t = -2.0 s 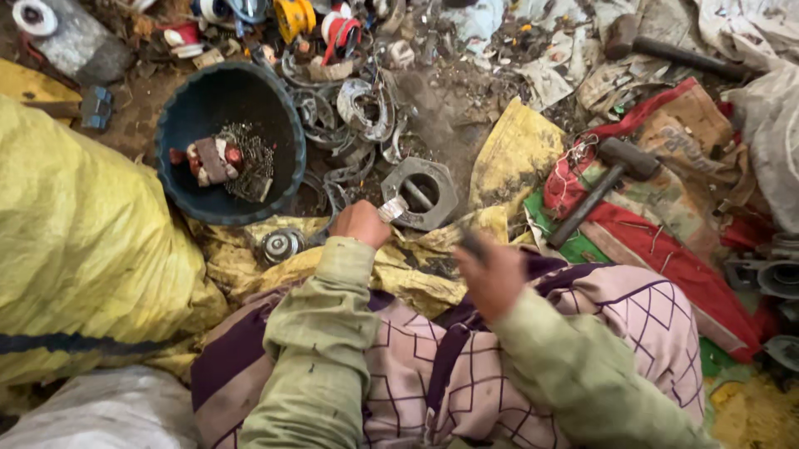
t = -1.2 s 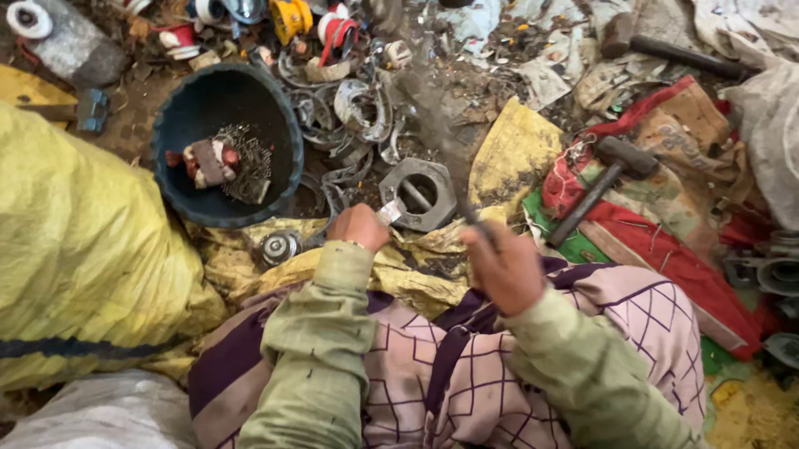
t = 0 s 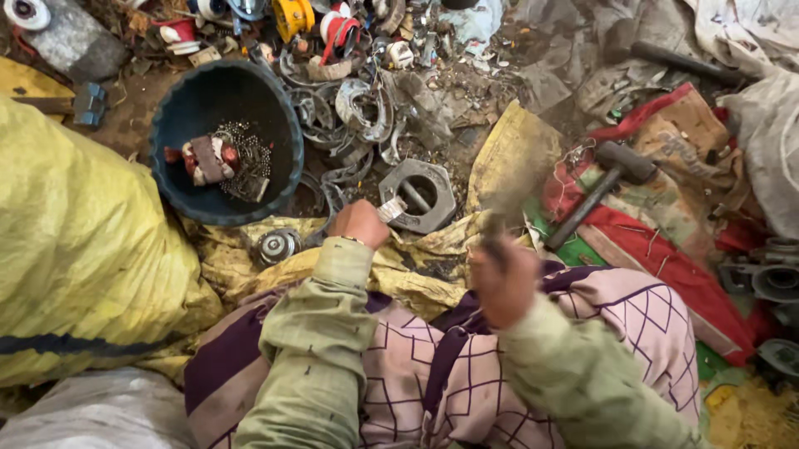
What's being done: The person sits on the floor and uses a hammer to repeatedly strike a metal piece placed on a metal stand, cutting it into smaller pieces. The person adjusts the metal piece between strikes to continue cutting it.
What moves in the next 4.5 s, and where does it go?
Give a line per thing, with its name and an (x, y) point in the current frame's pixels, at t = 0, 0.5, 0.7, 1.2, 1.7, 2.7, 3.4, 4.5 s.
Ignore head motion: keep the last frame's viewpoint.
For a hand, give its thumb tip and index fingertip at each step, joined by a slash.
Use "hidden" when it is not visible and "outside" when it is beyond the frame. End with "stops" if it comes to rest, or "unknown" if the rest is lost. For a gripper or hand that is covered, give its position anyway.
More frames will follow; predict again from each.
curved machete blade: (522, 168) (609, 131) (388, 196) (391, 199) (393, 197) (492, 195) stops
curved silver metal piece: (391, 210) (387, 209) (381, 218) (378, 218) (382, 219) (414, 185) (394, 175) (406, 183)
left hand: (375, 225)/(369, 222) (376, 223)/(367, 224) (377, 234)/(362, 229) (369, 230)/(361, 228) (376, 225)/(367, 227) (422, 202)/(417, 179) (397, 183)/(390, 172) (393, 184)/(390, 176)
right hand: (464, 243)/(471, 237) (491, 244)/(484, 253) (420, 254)/(441, 274) (423, 252)/(448, 267) (433, 253)/(452, 266) (464, 220)/(470, 232) (463, 221)/(468, 233) (459, 225)/(460, 234)

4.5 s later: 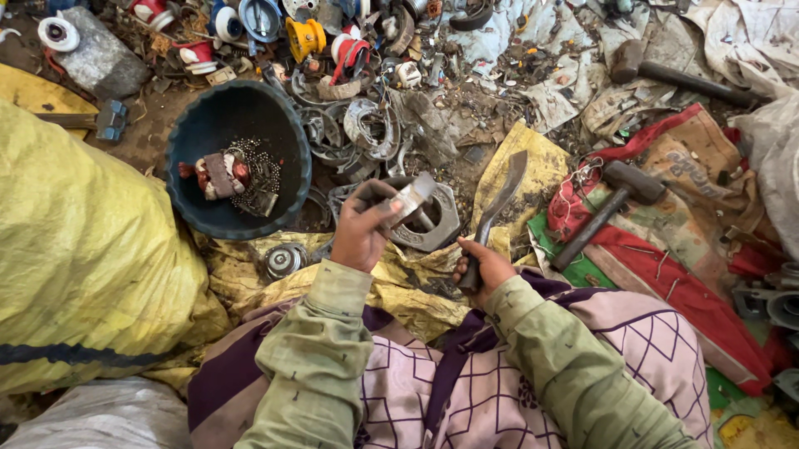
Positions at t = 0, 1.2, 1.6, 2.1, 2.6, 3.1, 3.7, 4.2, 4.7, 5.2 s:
curved machete blade: (494, 212) (493, 213) (494, 210) (469, 150) (436, 158) (448, 181) (565, 149) (543, 139) (521, 140) (454, 132)
curved silver metal piece: (409, 198) (397, 201) (404, 227) (388, 229) (393, 231) stops
left hand: (396, 200)/(394, 191) (394, 222)/(402, 204) (401, 234)/(403, 241) (377, 240)/(375, 243) (379, 244)/(371, 242) (379, 246)/(376, 245) (381, 244)/(377, 243) (382, 249)/(376, 246) stops
right hand: (463, 240)/(464, 248) (461, 240)/(464, 251) (461, 242)/(468, 251) (466, 262)/(472, 277) (467, 275)/(473, 289) (475, 281)/(477, 295) (487, 275)/(483, 286) (492, 273)/(489, 284) (491, 284)/(486, 295) (478, 285)/(478, 291)

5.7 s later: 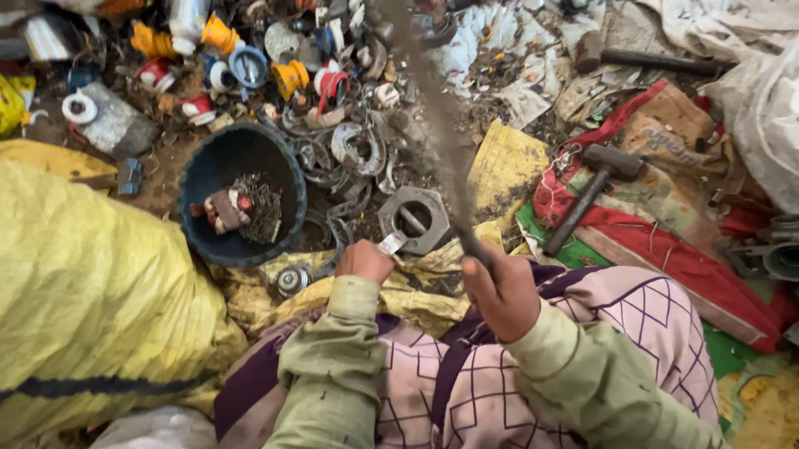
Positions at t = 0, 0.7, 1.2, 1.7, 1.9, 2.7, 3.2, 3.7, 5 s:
curved machete blade: (443, 143) (394, 236) (403, 234) (397, 235) (407, 210) (397, 228) (398, 219) (392, 222) (443, 260)
right hand: (469, 272)/(470, 283) (433, 278)/(458, 288) (434, 284)/(453, 287) (429, 282)/(452, 294) (455, 273)/(464, 281) (431, 276)/(458, 289) (437, 275)/(462, 291) (433, 274)/(458, 290) (437, 276)/(456, 283)

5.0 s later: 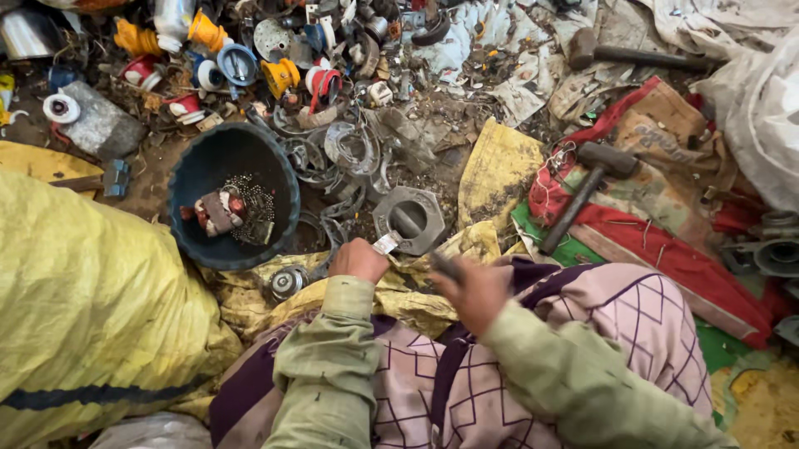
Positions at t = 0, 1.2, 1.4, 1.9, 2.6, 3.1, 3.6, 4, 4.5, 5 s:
curved machete blade: (437, 258) (386, 206) (429, 172) (451, 252) (397, 214) (404, 214) (387, 222) (500, 152) (469, 172) (391, 213)
curved silver metal piece: (386, 243) (384, 247) (387, 243) (387, 245) (387, 247) (382, 247) (384, 242) (405, 239) (397, 252) (402, 249)
left hand: (383, 252)/(368, 256) (378, 261)/(368, 259) (377, 258)/(369, 257) (378, 258)/(370, 257) (377, 263)/(368, 261) (373, 263)/(365, 261) (381, 259)/(372, 262) (406, 262)/(402, 247) (410, 286)/(390, 275) (424, 284)/(410, 272)
right hand: (431, 275)/(450, 281) (440, 270)/(459, 283) (448, 272)/(457, 271) (440, 275)/(457, 282) (435, 271)/(460, 291) (437, 273)/(460, 297) (433, 274)/(451, 286) (505, 235)/(510, 257) (477, 235)/(488, 265) (443, 272)/(460, 275)

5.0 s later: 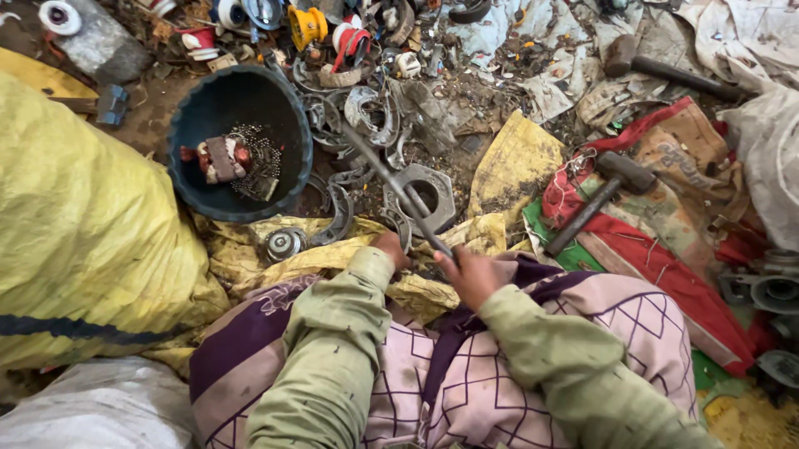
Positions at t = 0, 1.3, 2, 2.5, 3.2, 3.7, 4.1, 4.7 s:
curved machete blade: (397, 190) (424, 143) (402, 210) (401, 210) (425, 138) (428, 135) (421, 184) (462, 149)
right hand: (440, 257)/(456, 263) (454, 246)/(468, 253) (435, 257)/(455, 263) (438, 257)/(460, 265) (463, 251)/(473, 258) (461, 243)/(472, 251) (455, 250)/(466, 261) (464, 246)/(469, 256)

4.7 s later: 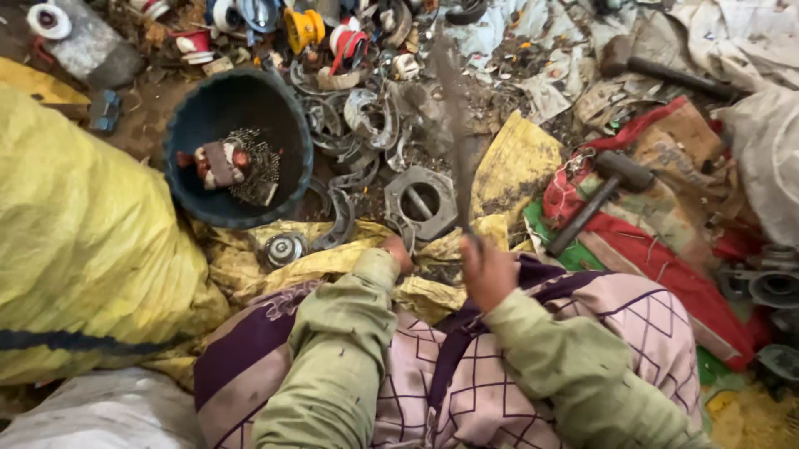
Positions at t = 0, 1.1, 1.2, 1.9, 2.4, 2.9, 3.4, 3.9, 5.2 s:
curved machete blade: (458, 150) (393, 204) (407, 184) (422, 246) (444, 160) (403, 184) (405, 183) (395, 206) (408, 184)
curved silver metal piece: (407, 233) (401, 234) (400, 231) (399, 239) (389, 206) (394, 226) (399, 229) (405, 227) (407, 230)
left hand: (417, 272)/(401, 256) (415, 271)/(400, 262) (412, 273)/(395, 258) (410, 267)/(394, 257) (402, 221)/(401, 217) (381, 241)/(367, 241) (383, 230)/(375, 229) (383, 233)/(379, 235) (383, 231)/(382, 233)
right hand: (463, 249)/(468, 258) (424, 262)/(441, 272) (439, 256)/(452, 268) (428, 261)/(444, 266) (453, 236)/(469, 257) (445, 253)/(468, 260) (451, 252)/(472, 262) (444, 258)/(467, 266) (454, 252)/(474, 262)

